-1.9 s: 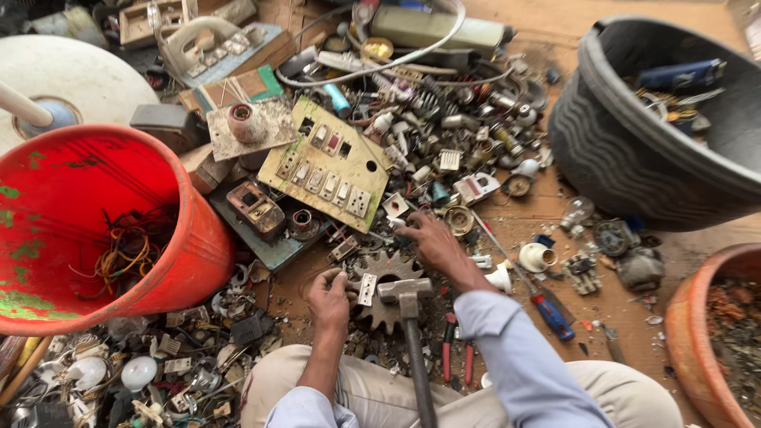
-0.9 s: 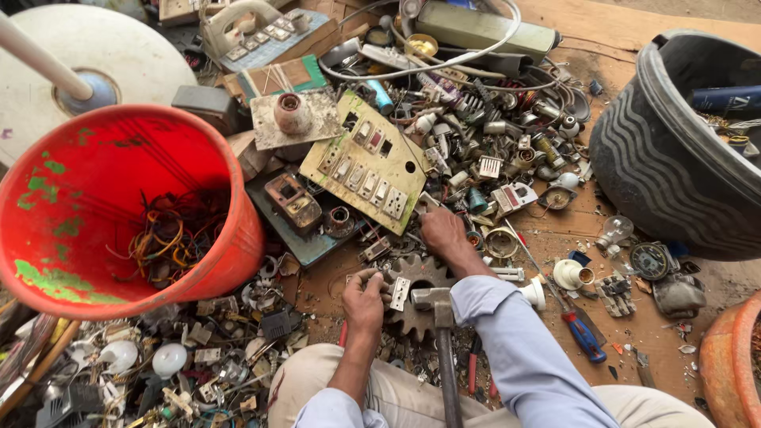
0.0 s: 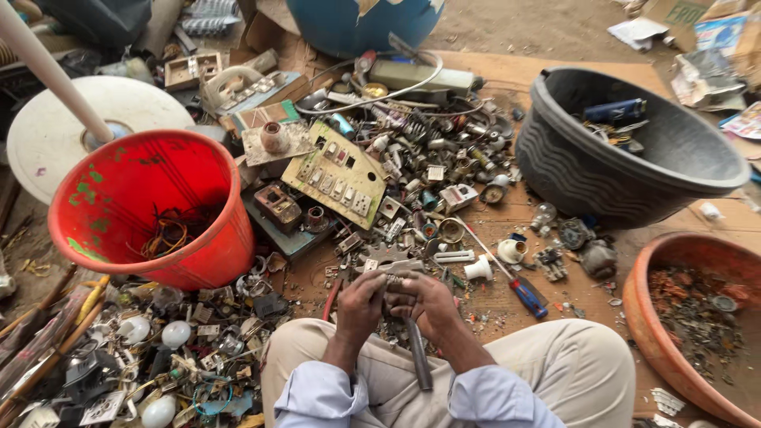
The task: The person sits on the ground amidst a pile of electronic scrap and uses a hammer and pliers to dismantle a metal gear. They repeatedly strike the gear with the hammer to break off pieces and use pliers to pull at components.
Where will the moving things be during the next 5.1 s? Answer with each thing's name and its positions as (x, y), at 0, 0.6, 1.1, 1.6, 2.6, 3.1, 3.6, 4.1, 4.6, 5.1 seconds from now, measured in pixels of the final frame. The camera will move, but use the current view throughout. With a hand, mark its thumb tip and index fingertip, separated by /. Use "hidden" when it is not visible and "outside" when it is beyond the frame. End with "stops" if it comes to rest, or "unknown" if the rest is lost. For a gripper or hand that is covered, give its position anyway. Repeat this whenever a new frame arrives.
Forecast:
red and black handled pliers: (440, 298) (440, 298) (440, 298) (440, 298) (440, 298) (440, 298) (444, 305) (441, 288) (396, 330) (385, 339)
small metal scrap component: hidden hidden hidden (440, 195) (378, 270) (376, 281) (375, 285) (374, 277) (361, 266) (362, 281)
left hand: (385, 282)/(385, 274) (391, 299)/(393, 288) (351, 273)/(348, 264) (351, 264)/(348, 258) (369, 263)/(393, 256) (363, 270)/(379, 285) (354, 270)/(372, 278) (360, 266)/(377, 274) (349, 259)/(363, 261) (350, 264)/(362, 265)
right hand: (409, 284)/(400, 275) (417, 302)/(411, 290) (564, 186)/(555, 185) (443, 204)/(440, 202) (386, 279)/(384, 275) (403, 289)/(399, 281) (449, 313)/(445, 306) (470, 334)/(449, 285) (420, 378)/(378, 332) (422, 379)/(373, 352)

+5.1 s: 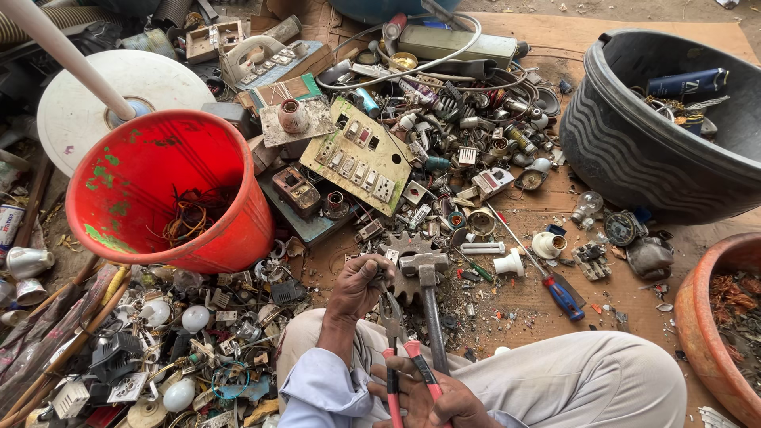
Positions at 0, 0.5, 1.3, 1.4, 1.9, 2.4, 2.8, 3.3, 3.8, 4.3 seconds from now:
red and black handled pliers: (403, 354) (403, 352) (406, 348) (408, 348) (418, 348) (452, 366) (456, 338) (453, 329) (464, 307) (491, 260)
small metal scrap component: (383, 283) (386, 285) (390, 288) (390, 287) (402, 298) (421, 321) (419, 304) (416, 299) (373, 262) (352, 259)
left hand: (370, 264)/(384, 265) (376, 272)/(389, 275) (383, 275)/(399, 277) (382, 272)/(397, 277) (411, 278)/(406, 289) (432, 305)/(420, 319) (422, 284)/(419, 298) (416, 277)/(416, 294) (379, 257)/(381, 253) (354, 258)/(351, 254)
right hand: (442, 404)/(390, 363) (449, 413)/(387, 358) (447, 411)/(405, 368) (438, 406)/(414, 375) (447, 398)/(419, 366) (488, 415)/(457, 404) (491, 377)/(487, 370) (483, 358)/(464, 339) (482, 342)/(469, 330) (434, 303)/(450, 283)

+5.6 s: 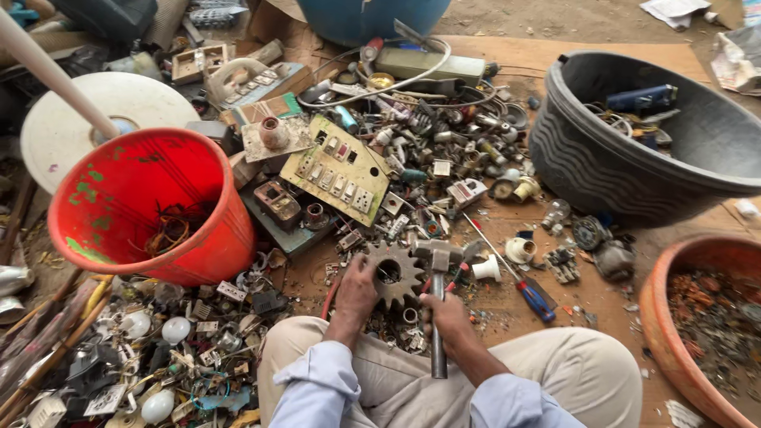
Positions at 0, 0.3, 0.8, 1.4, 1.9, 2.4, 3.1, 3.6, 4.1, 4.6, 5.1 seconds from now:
metal hammer: (438, 297) (419, 292) (399, 286) (398, 285) (400, 286) (409, 288) (442, 262) (461, 271) (457, 262) (459, 266) (424, 261)
left hand: (364, 274)/(375, 257) (365, 275)/(361, 251) (364, 275)/(355, 262) (359, 276)/(351, 263) (357, 269)/(349, 258) (360, 271)/(350, 259) (360, 277)/(355, 267) stops
right hand: (423, 298)/(428, 303) (406, 299)/(413, 292) (393, 296)/(402, 286) (395, 282)/(401, 272) (392, 289)/(400, 279) (401, 284)/(407, 272) (426, 284)/(428, 274) (433, 279)/(427, 282) (429, 278)/(429, 267) (427, 272)/(429, 262) (408, 279)/(411, 260)

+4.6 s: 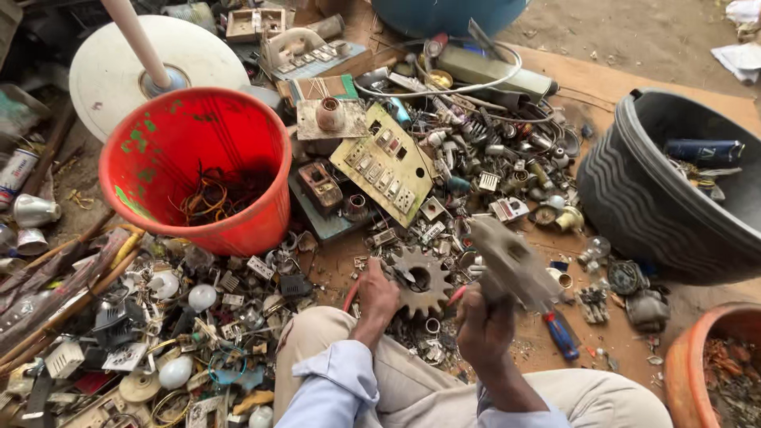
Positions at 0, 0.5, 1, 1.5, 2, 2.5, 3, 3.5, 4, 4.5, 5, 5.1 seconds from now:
metal hammer: (502, 289) (467, 277) (451, 299) (446, 309) (430, 294) (435, 294) (436, 294) (427, 294) (442, 294) (455, 294) (474, 297) (431, 295)
small metal scrap component: (404, 273) (403, 273) (399, 274) (387, 276) (393, 272) (392, 276) (392, 274) (392, 280) (401, 275) stops
left hand: (387, 279)/(380, 266) (386, 278)/(382, 267) (392, 283)/(383, 273) (384, 276)/(382, 275) (386, 273)/(383, 276) (392, 280)/(386, 275) (386, 269)/(383, 278) (391, 280)/(385, 274) (386, 281)/(393, 277) (391, 282)/(390, 281) stops
right hand: (468, 289)/(470, 278) (450, 293)/(453, 274) (443, 298)/(443, 305) (442, 301)/(439, 312) (421, 303)/(429, 295) (427, 298)/(430, 292) (428, 303)/(432, 292) (419, 303)/(429, 296) (430, 304)/(438, 300) (430, 305)/(438, 292) (447, 309)/(446, 297) (431, 310)/(440, 292)

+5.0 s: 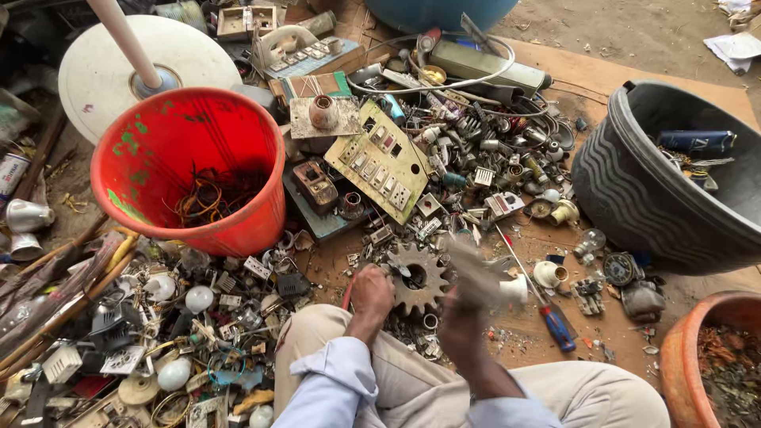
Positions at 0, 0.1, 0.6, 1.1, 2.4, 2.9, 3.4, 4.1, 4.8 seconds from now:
metal hammer: (471, 291) (428, 290) (451, 300) (444, 330) (442, 332) (445, 347) (439, 320) (432, 287) (418, 296)
small metal scrap component: (401, 270) (400, 269) (395, 267) (425, 298) (429, 344) (425, 336) (392, 281) stops
left hand: (388, 277)/(387, 276) (391, 278)/(384, 277) (392, 265)/(392, 258) (415, 300)/(421, 295) (429, 353)/(432, 344) (419, 345)/(425, 336) (388, 284)/(386, 281) stops
right hand: (444, 303)/(443, 292) (428, 304)/(436, 286) (440, 297)/(441, 303) (441, 306)/(439, 289) (439, 323)/(435, 325) (436, 326)/(430, 323) (441, 306)/(426, 319) (423, 311)/(435, 291) (421, 303)/(428, 291)

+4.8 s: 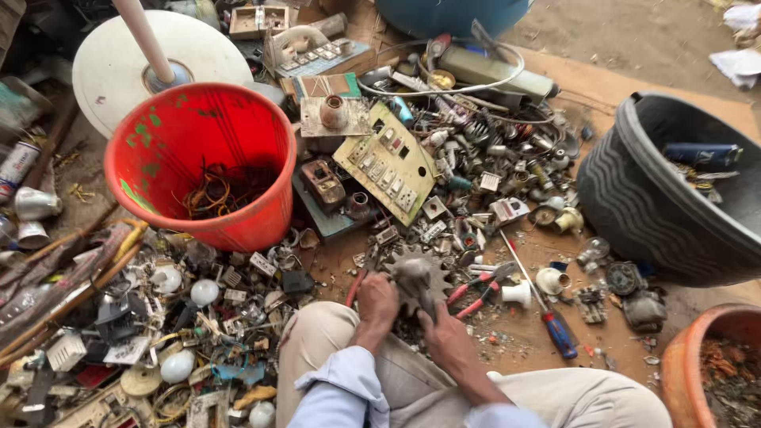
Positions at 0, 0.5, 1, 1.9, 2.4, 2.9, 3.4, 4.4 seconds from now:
metal hammer: (424, 300) (547, 308) (437, 325) (438, 328) (439, 327) (441, 296) (452, 284) (439, 289)
small metal scrap component: (401, 279) (402, 279) (412, 276) (417, 282) (398, 282) stops
left hand: (394, 283)/(390, 284) (390, 281)/(388, 280) (399, 280)/(397, 271) (410, 283)/(415, 273) (384, 282)/(388, 275) (389, 283)/(390, 276) (393, 282)/(390, 278) (384, 291)/(386, 287)
right hand: (427, 306)/(434, 296) (508, 320)/(496, 309) (431, 311)/(430, 330) (655, 312)/(634, 294) (434, 311)/(432, 325) (436, 313)/(441, 313) (445, 303)/(443, 301) (438, 313)/(441, 309)

